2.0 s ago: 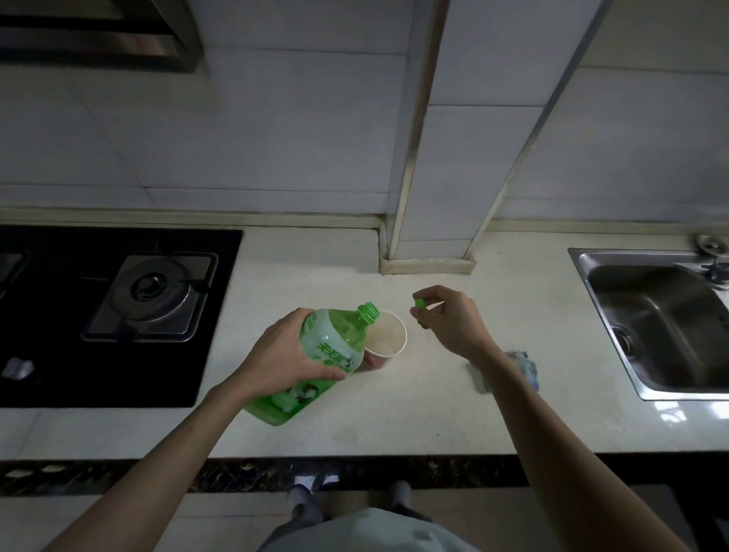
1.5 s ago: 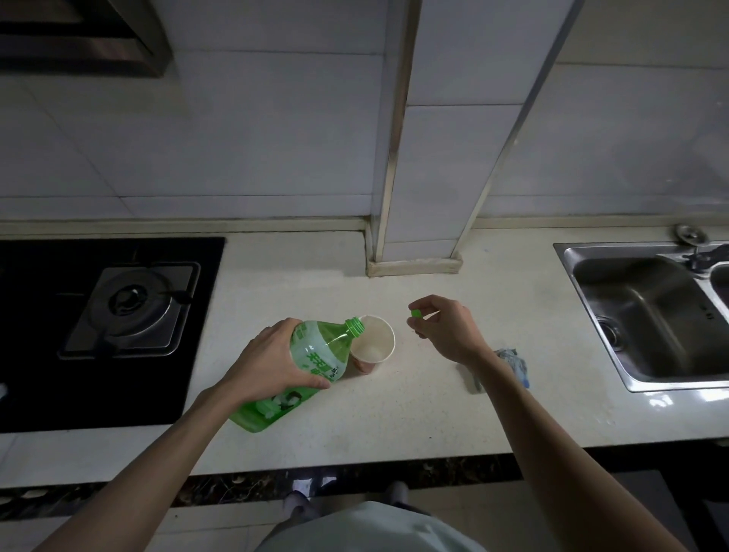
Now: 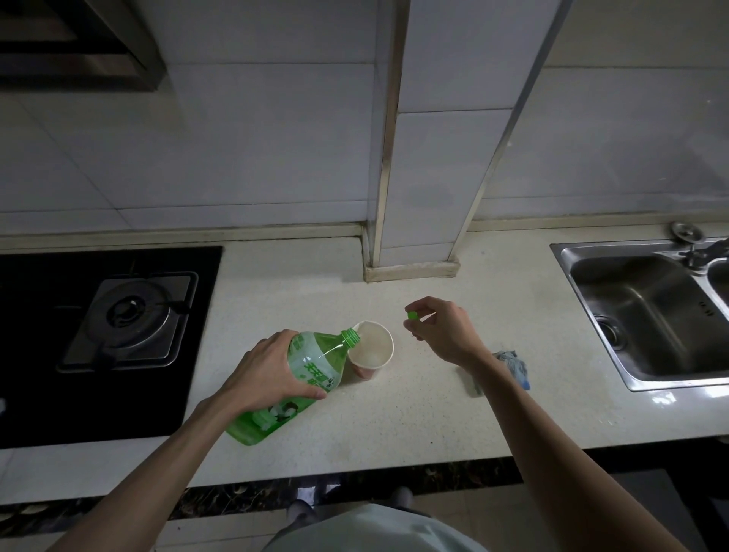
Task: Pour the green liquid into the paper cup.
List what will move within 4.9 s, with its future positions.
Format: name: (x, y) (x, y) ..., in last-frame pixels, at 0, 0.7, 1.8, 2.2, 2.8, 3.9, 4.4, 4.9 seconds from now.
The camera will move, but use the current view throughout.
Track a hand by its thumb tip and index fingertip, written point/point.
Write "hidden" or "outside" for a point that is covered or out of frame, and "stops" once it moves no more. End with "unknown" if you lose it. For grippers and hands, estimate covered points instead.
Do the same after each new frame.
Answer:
green plastic drink bottle: (292, 385) (290, 389) (288, 390) (290, 388) (286, 385) (290, 386) (302, 370) (283, 368)
green bottle cap: (412, 315) (412, 318) (409, 319) (410, 320) (408, 316) (409, 323) (381, 310) (341, 308)
left hand: (328, 392)/(303, 339) (326, 398)/(301, 345) (326, 398)/(299, 344) (327, 396)/(301, 343) (323, 393)/(297, 340) (326, 397)/(298, 343) (336, 388)/(308, 325) (318, 385)/(290, 321)
right hand: (407, 321)/(409, 307) (408, 324)/(408, 311) (404, 324)/(404, 312) (404, 323)/(405, 312) (404, 322)/(404, 311) (405, 327)/(405, 316) (385, 318)/(379, 298) (346, 320)/(322, 304)

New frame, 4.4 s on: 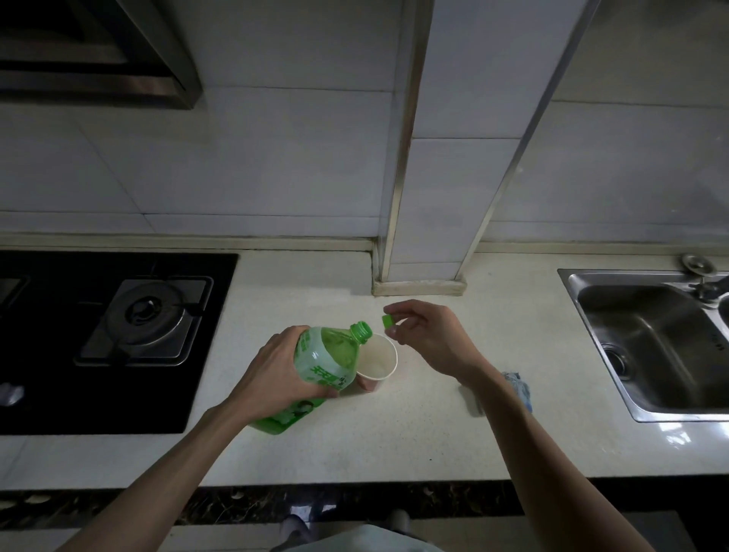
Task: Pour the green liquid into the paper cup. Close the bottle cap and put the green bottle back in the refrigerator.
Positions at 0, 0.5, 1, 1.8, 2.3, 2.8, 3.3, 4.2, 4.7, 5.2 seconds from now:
green plastic drink bottle: (309, 374) (290, 371) (264, 376) (206, 393) (166, 400) (127, 394) (115, 375) (224, 320) (296, 310) (324, 312)
green bottle cap: (387, 321) (350, 317) (313, 320) (250, 318) (197, 326) (173, 320) (204, 291) (262, 236) (338, 226) (348, 222)
left hand: (340, 394)/(316, 332) (323, 390)/(300, 326) (297, 391)/(268, 326) (232, 406)/(220, 340) (193, 412)/(184, 341) (156, 406)/(145, 335) (147, 387)/(129, 317) (249, 335)/(232, 274) (325, 322)/(300, 265) (361, 323)/(324, 266)
right hand: (390, 329)/(386, 310) (354, 328)/(332, 312) (298, 299)/(343, 316) (258, 331)/(227, 311) (148, 300)/(238, 323) (122, 294)/(209, 314) (122, 266)/(192, 290) (219, 227)/(284, 243) (301, 214)/(361, 236) (360, 207)/(382, 237)

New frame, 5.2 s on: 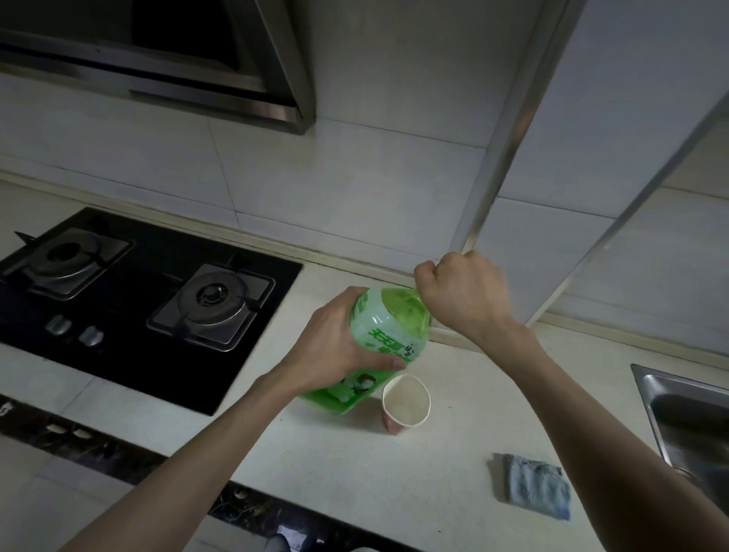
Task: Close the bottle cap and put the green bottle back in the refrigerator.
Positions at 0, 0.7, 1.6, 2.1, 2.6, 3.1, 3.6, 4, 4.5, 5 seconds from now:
green plastic drink bottle: (372, 344) (370, 344) (402, 325) (323, 338) outside outside outside outside hidden hidden
green bottle cap: (417, 265) (432, 263) (445, 261) (325, 248) outside hidden hidden hidden hidden hidden
left hand: (405, 365)/(383, 299) (401, 360)/(384, 294) (439, 341)/(397, 281) (358, 335)/(300, 294) outside outside outside unknown
right hand: (431, 253)/(445, 286) (421, 250)/(451, 281) (471, 237)/(455, 292) (372, 280)/(355, 281) outside outside outside outside unknown

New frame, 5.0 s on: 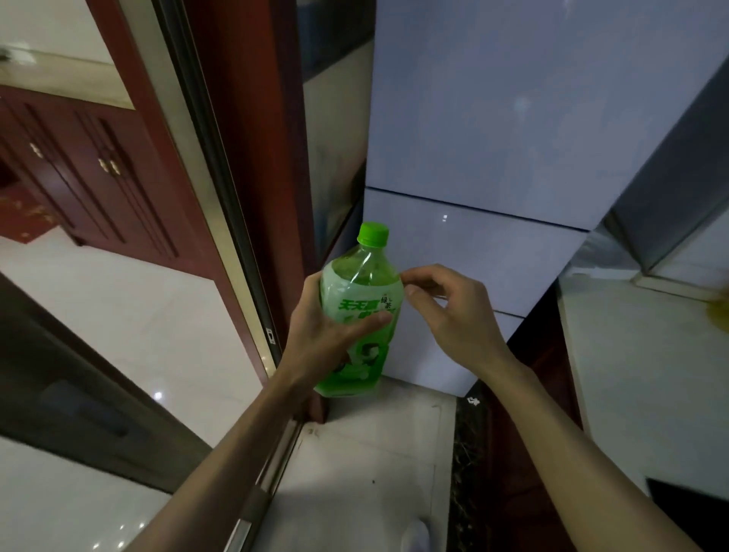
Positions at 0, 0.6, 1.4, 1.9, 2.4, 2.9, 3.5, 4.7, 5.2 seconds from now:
green plastic drink bottle: (359, 319) (399, 228) (375, 189) (369, 193) (373, 201) (365, 241) (338, 287) (500, 366) (494, 323)
green bottle cap: (372, 234) (395, 166) (370, 137) (361, 143) (359, 147) (339, 182) (337, 216) (522, 267) (518, 228)
pale lavender refrigerator door: (524, 105) (524, 105) (524, 105) (476, 91) (455, 104) (452, 128) (515, 151) (709, 171) outside
left hand: (391, 319)/(343, 274) (429, 214)/(371, 203) (391, 181)/(371, 172) (384, 185)/(363, 173) (394, 183)/(352, 188) (385, 224)/(339, 226) (362, 278)/(321, 257) (544, 365)/(484, 315) (540, 323)/(482, 278)
right hand: (409, 288)/(399, 282) (421, 192)/(421, 197) (385, 155)/(380, 157) (363, 136)/(365, 130) (362, 139)/(362, 143) (363, 209)/(352, 197) (392, 261)/(390, 253) (582, 388)/(572, 373) (542, 325)/(547, 271)

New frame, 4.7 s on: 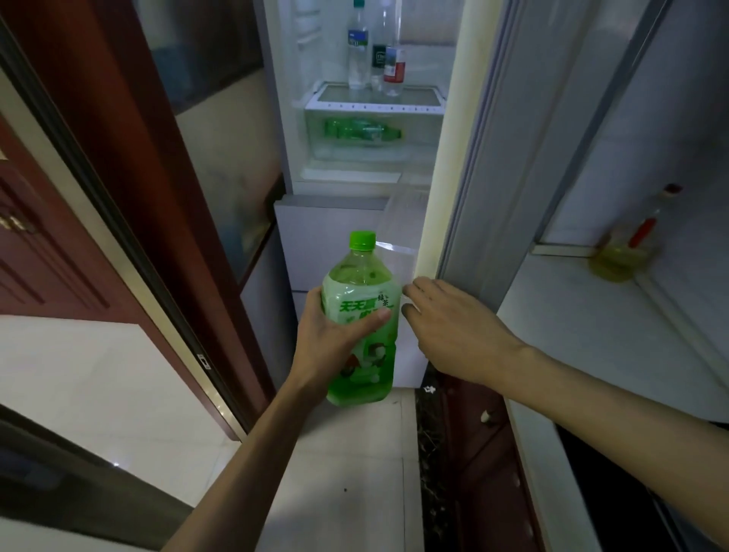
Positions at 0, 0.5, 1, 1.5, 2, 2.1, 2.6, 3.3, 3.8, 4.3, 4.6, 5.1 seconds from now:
green plastic drink bottle: (361, 324) (343, 281) (319, 181) (360, 122) (436, 91) (446, 95) (449, 118) (442, 138) (440, 132) (432, 134) (424, 140) (424, 140)
green bottle cap: (362, 240) (334, 192) (294, 85) (341, 29) (443, 18) (454, 25) (454, 62) (446, 84) (440, 78) (432, 80) (425, 86) (425, 86)
pale lavender refrigerator door: (513, 148) (539, 160) (527, 132) (553, 129) (588, 138) (593, 143) (574, 151) (559, 148) (557, 149) (551, 150) (545, 154) (494, 143)
left hand: (388, 314)/(347, 287) (376, 281)/(344, 257) (369, 208)/(356, 187) (407, 169)/(401, 137) (458, 137)/(456, 101) (463, 141)/(464, 103) (463, 160)/(473, 124) (447, 168)/(461, 136) (465, 181)/(442, 126) (443, 174)/(437, 128) (429, 180)/(413, 151) (359, 217)/(368, 230)
right hand: (428, 328)/(425, 320) (399, 287)/(398, 243) (406, 238)/(419, 258) (422, 219)/(437, 235) (441, 218)/(448, 222) (443, 214)/(450, 218) (440, 218)/(447, 223) (432, 214)/(435, 225) (425, 210)/(430, 221) (422, 208)/(424, 221) (417, 213)/(419, 220) (363, 202)/(376, 214)

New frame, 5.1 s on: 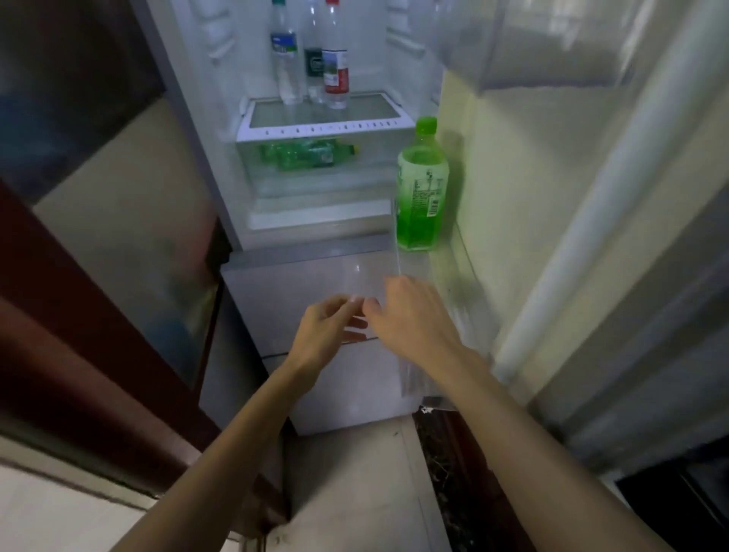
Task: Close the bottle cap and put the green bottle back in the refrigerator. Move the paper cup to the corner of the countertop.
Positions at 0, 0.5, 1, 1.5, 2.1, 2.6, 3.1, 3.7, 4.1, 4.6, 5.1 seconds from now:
pale lavender refrigerator door: (547, 193) (419, 205) (364, 116) (324, 118) (290, 122) (306, 112) (356, 124) (356, 124) (356, 124) hidden hidden
left hand: (355, 298)/(367, 310) (292, 374)/(297, 376) (254, 351)/(248, 339) (215, 301)/(206, 292) (207, 227)/(195, 227) (213, 231)/(204, 225) (290, 244)/(291, 247) (423, 256)/(416, 260) (612, 397)/(600, 389) outside unknown
right hand: (365, 288)/(384, 298) (248, 368)/(252, 351) (261, 280)/(231, 265) (267, 251)/(233, 206) (244, 201)/(217, 167) (261, 196)/(233, 168) (349, 224)/(347, 219) (529, 300)/(537, 319) outside unknown

